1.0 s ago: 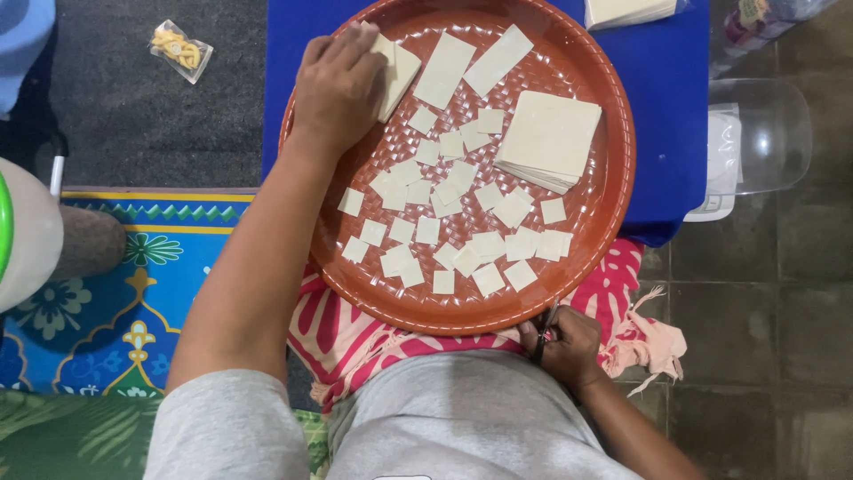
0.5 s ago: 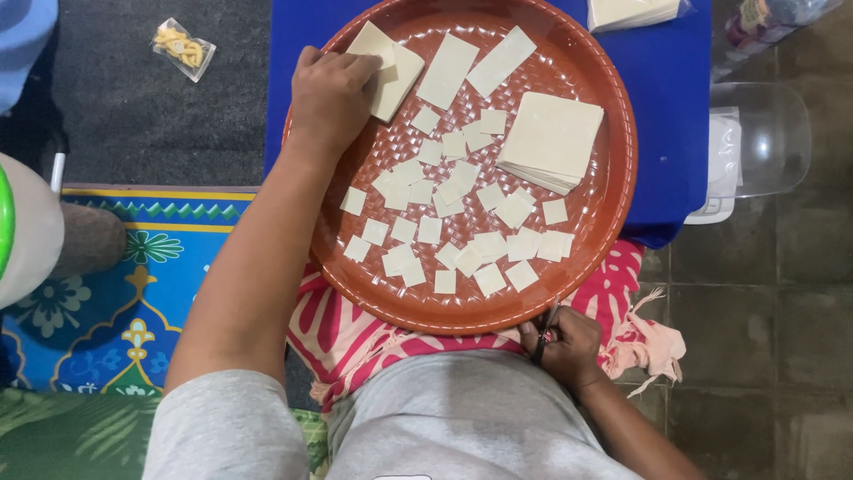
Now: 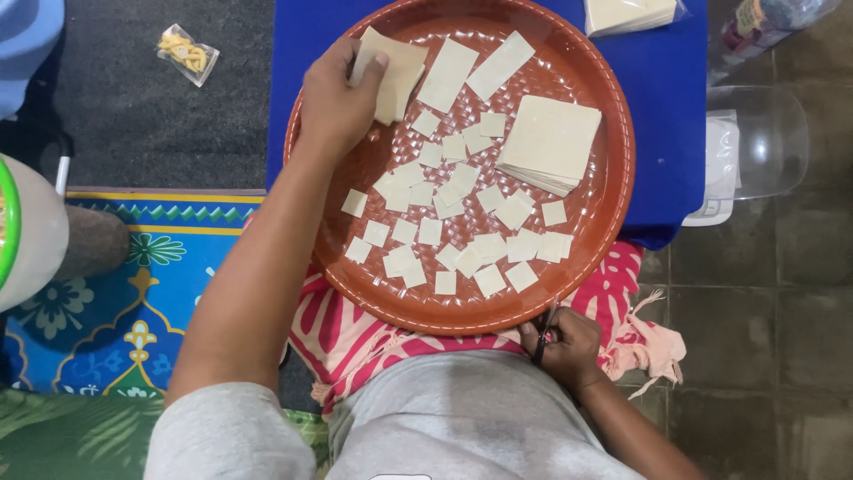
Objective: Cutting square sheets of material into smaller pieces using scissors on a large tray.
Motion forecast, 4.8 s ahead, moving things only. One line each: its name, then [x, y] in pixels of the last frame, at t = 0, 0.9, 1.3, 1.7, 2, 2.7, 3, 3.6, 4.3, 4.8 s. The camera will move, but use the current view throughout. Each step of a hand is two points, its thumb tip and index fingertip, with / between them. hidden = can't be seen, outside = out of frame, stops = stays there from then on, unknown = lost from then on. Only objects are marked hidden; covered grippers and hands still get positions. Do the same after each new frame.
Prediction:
cream square sheet: [388, 73] [458, 229] [474, 240] [439, 222] [465, 245] [467, 277] stops
black-handled scissors: [544, 333] [548, 333] [556, 331] [567, 331] [587, 340] [491, 335] stops
left hand: [376, 61]/[369, 57] [372, 223]/[443, 194] [365, 220]/[468, 185] [354, 189]/[439, 144] [389, 197]/[475, 165] [402, 214]/[498, 186] [403, 217]/[503, 194] [399, 214]/[505, 197] [394, 211]/[500, 198] [390, 212]/[499, 199]
right hand: [524, 324]/[546, 333] [525, 321]/[540, 330] [532, 318]/[550, 326] [543, 322]/[559, 325] [551, 349]/[557, 344] [476, 377]/[504, 377] [476, 375]/[502, 378] [474, 370]/[515, 374] [475, 390]/[486, 370] [464, 384]/[466, 346]

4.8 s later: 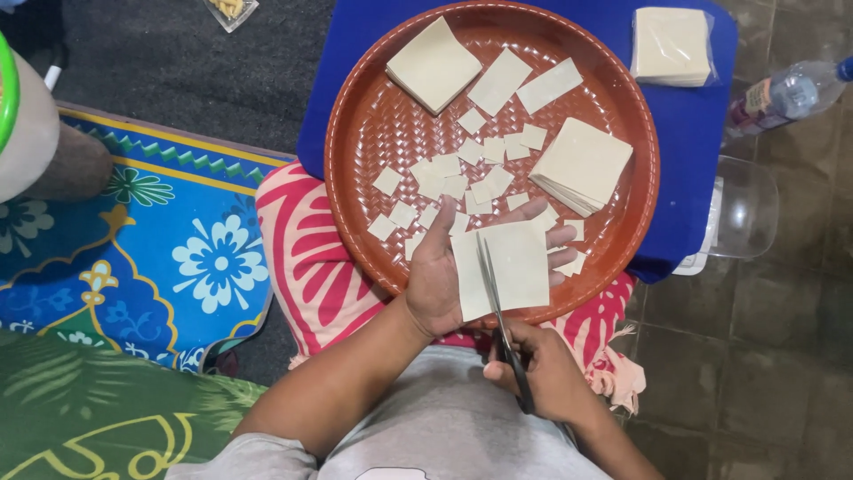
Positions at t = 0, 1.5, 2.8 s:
right hand: [479, 373]/[475, 339] [483, 367]/[506, 364] [475, 366]/[495, 366]

